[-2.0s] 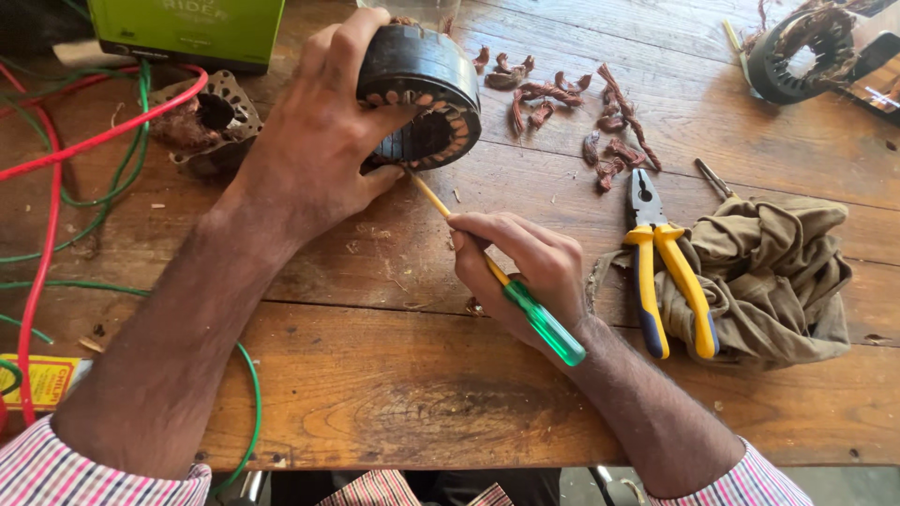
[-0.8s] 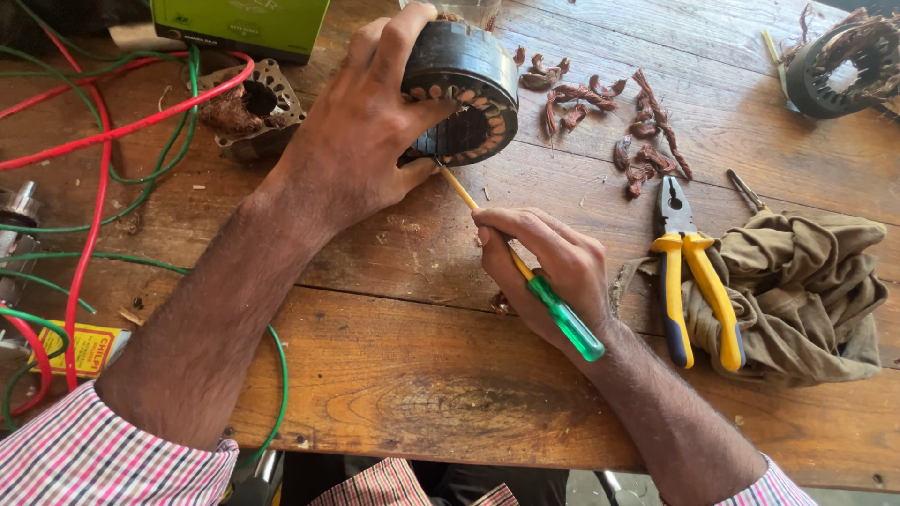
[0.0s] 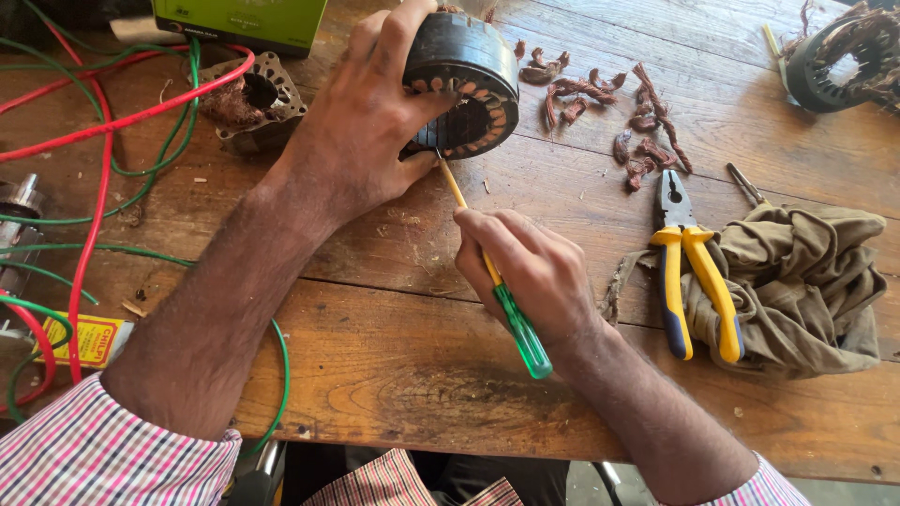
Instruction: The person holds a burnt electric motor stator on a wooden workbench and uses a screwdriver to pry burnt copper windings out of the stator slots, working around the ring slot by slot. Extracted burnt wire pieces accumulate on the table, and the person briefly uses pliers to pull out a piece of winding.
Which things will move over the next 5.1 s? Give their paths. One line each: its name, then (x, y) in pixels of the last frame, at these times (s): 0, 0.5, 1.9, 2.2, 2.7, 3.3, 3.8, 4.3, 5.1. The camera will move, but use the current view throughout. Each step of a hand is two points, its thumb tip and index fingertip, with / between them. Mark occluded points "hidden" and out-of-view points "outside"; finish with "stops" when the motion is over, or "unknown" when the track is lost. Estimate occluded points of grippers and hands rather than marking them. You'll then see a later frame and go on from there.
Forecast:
black motor stator with burnt copper windings: (460, 86) (458, 87) (463, 87) (465, 88) (464, 87) (462, 89) (457, 85) (472, 84) (478, 85)
screwdriver with green handle and yellow shaft: (494, 270) (490, 271) (551, 265) (549, 264) (547, 265) (543, 266) (543, 263) (549, 260) (537, 244)
left hand: (437, 152)/(452, 96) (429, 161)/(442, 100) (447, 151)/(452, 112) (455, 149)/(455, 110) (444, 166)/(452, 117) (452, 164)/(448, 130) (454, 146)/(440, 118) (463, 142)/(439, 131) (455, 153)/(442, 95)
right hand: (467, 246)/(462, 219) (452, 239)/(451, 212) (531, 229)/(527, 207) (527, 230)/(525, 209) (524, 233)/(521, 211) (523, 233)/(519, 213) (522, 231)/(516, 209) (524, 223)/(519, 197) (512, 213)/(510, 190)

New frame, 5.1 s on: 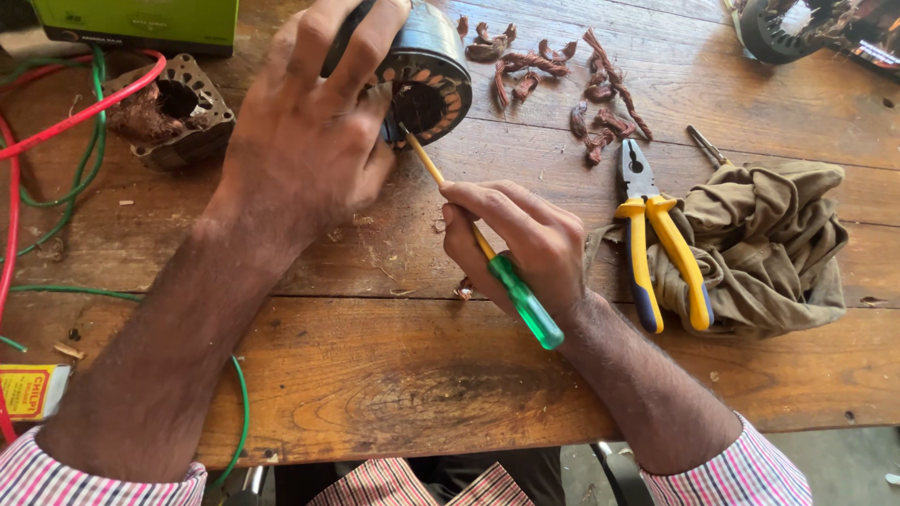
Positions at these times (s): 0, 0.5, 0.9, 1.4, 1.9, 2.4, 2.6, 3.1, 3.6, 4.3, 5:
black motor stator with burnt copper windings: (408, 73) (402, 74) (392, 80) (379, 79) (389, 86) (380, 86) (385, 84) (377, 81) (375, 84) (374, 81) outside
screwdriver with green handle and yellow shaft: (482, 240) (474, 252) (475, 254) (475, 258) (478, 258) (474, 255) (473, 256) (470, 259) (470, 261) (562, 210) (525, 104)
left hand: (394, 148)/(370, 88) (348, 129)/(355, 59) (348, 139)/(338, 128) (351, 144)/(333, 129) (366, 119)/(339, 129) (353, 96)/(337, 85) (370, 102)/(334, 118) (334, 99)/(318, 101) (341, 83)/(334, 34) (354, 104)/(316, 16) outside
right hand: (453, 210)/(446, 186) (448, 220)/(443, 199) (455, 231)/(452, 204) (453, 235)/(452, 213) (455, 236)/(454, 215) (453, 234)/(448, 212) (450, 235)/(449, 213) (444, 238)/(442, 214) (446, 242)/(444, 220) (581, 129)/(585, 102) (524, 101)/(518, 32)

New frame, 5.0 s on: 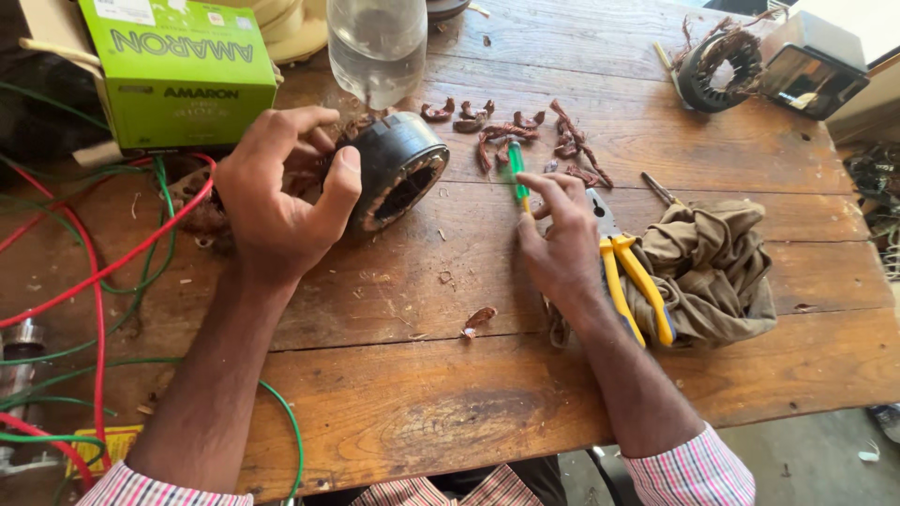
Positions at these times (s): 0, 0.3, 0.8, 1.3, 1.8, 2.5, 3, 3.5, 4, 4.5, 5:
black motor stator with burnt copper windings: (391, 169) (375, 160) (407, 168) (446, 180) (466, 209) (500, 173) (500, 196) (510, 230) (515, 224) (510, 228) (517, 230)
screwdriver with green handle and yellow shaft: (526, 211) (549, 198) stops
left hand: (344, 149)/(330, 120) (326, 134)/(320, 109) (391, 171)/(393, 158) (458, 251)/(419, 215) (489, 292)/(471, 268) (464, 352)/(464, 359) (498, 375)/(466, 331) (534, 318)/(483, 279) (500, 263)/(485, 230) (520, 261)/(494, 241) (504, 259)/(497, 242)
right hand: (528, 219)/(521, 177) (468, 222)/(492, 159) (417, 194)/(438, 133) (478, 208)/(468, 153) (488, 208)/(487, 170) (562, 150)/(528, 134) (535, 189)/(521, 158) (542, 226)/(530, 188) (539, 221)/(538, 185) (546, 239)/(535, 187) (550, 241)/(539, 190)

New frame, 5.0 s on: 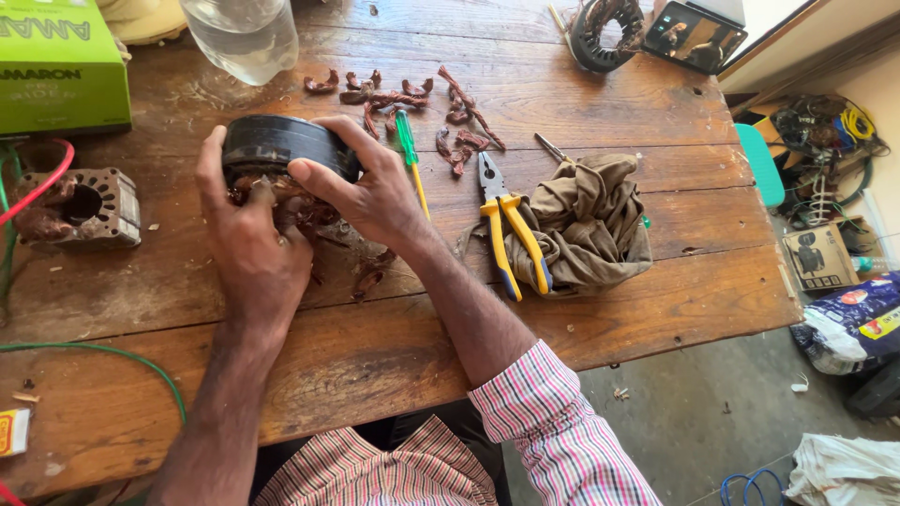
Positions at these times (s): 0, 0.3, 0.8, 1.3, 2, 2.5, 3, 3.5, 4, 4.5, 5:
black motor stator with burnt copper windings: (290, 169) (287, 167) (280, 166) (291, 159) (277, 167) (289, 163) (280, 151) (176, 167) (130, 170) (152, 165) (163, 160)
screwdriver with green handle and yellow shaft: (415, 169) (415, 169) (415, 169) (415, 169) (415, 169) (415, 169) (415, 169) (400, 187) (466, 148) (366, 301) (347, 278)
left hand: (291, 198)/(279, 182) (284, 247)/(286, 232) (273, 231)/(260, 194) (284, 193)/(272, 185) (286, 243)/(266, 204) (296, 218)/(274, 203) (286, 207)/(271, 182) (176, 230)/(147, 198) (122, 217)/(64, 120) (206, 239)/(96, 130) (189, 235)/(89, 126)
right hand: (296, 171)/(312, 132) (296, 162)/(311, 126) (289, 163)/(306, 127) (294, 157)/(313, 120) (282, 162)/(294, 124) (289, 160)/(307, 123) (287, 149)/(301, 112) (357, 167)/(375, 156) (358, 179)/(375, 153) (258, 291)/(248, 276) (251, 269)/(240, 245)

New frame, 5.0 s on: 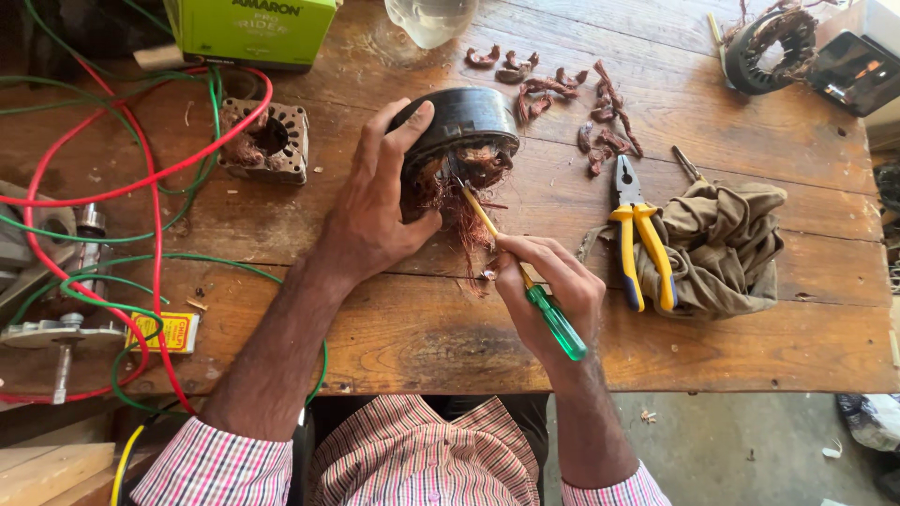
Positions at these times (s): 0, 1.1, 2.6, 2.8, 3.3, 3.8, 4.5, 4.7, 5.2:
screwdriver with green handle and yellow shaft: (522, 271) (556, 218) (522, 243) (522, 241) (502, 243) (532, 227) (531, 249) (534, 262) (525, 233)
left hand: (439, 212)/(426, 104) (436, 206)/(422, 103) (464, 199)/(427, 126) (456, 188)/(422, 109) (452, 189)/(442, 99) (450, 185)/(438, 91) (435, 182)/(428, 94) (442, 180)/(439, 95) (437, 186)/(429, 95)
right hand: (508, 259)/(505, 235) (557, 208)/(537, 201) (519, 228)/(501, 205) (517, 225)/(487, 222) (491, 219)/(461, 214) (523, 201)/(485, 195) (527, 228)/(490, 221) (529, 236)/(495, 227) (514, 206)/(479, 211)

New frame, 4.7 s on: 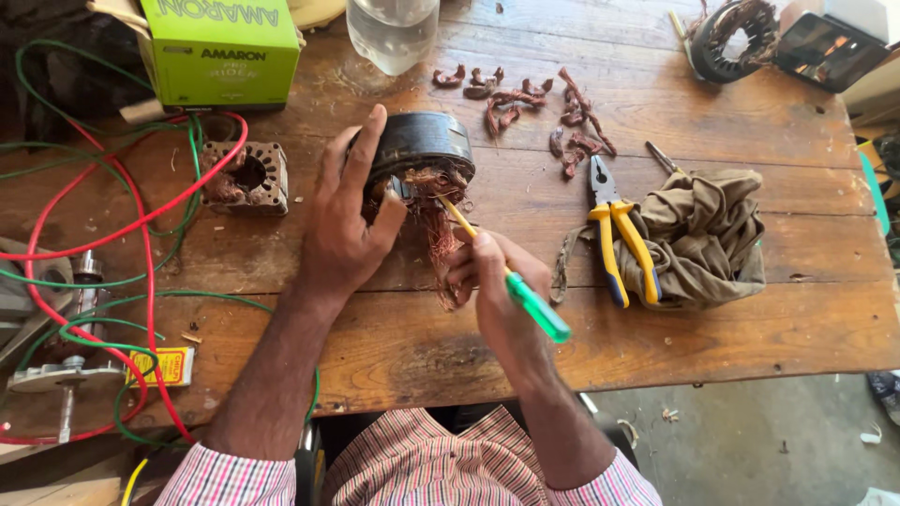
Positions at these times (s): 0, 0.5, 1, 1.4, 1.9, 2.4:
screwdriver with green handle and yellow shaft: (498, 263) (489, 236) (474, 233) (490, 234) (477, 216) (610, 303)
right hand: (487, 237)/(457, 232) (473, 211)/(442, 219) (461, 196)/(427, 209) (475, 210)/(442, 218) (452, 182)/(421, 180) (630, 273)/(583, 272)

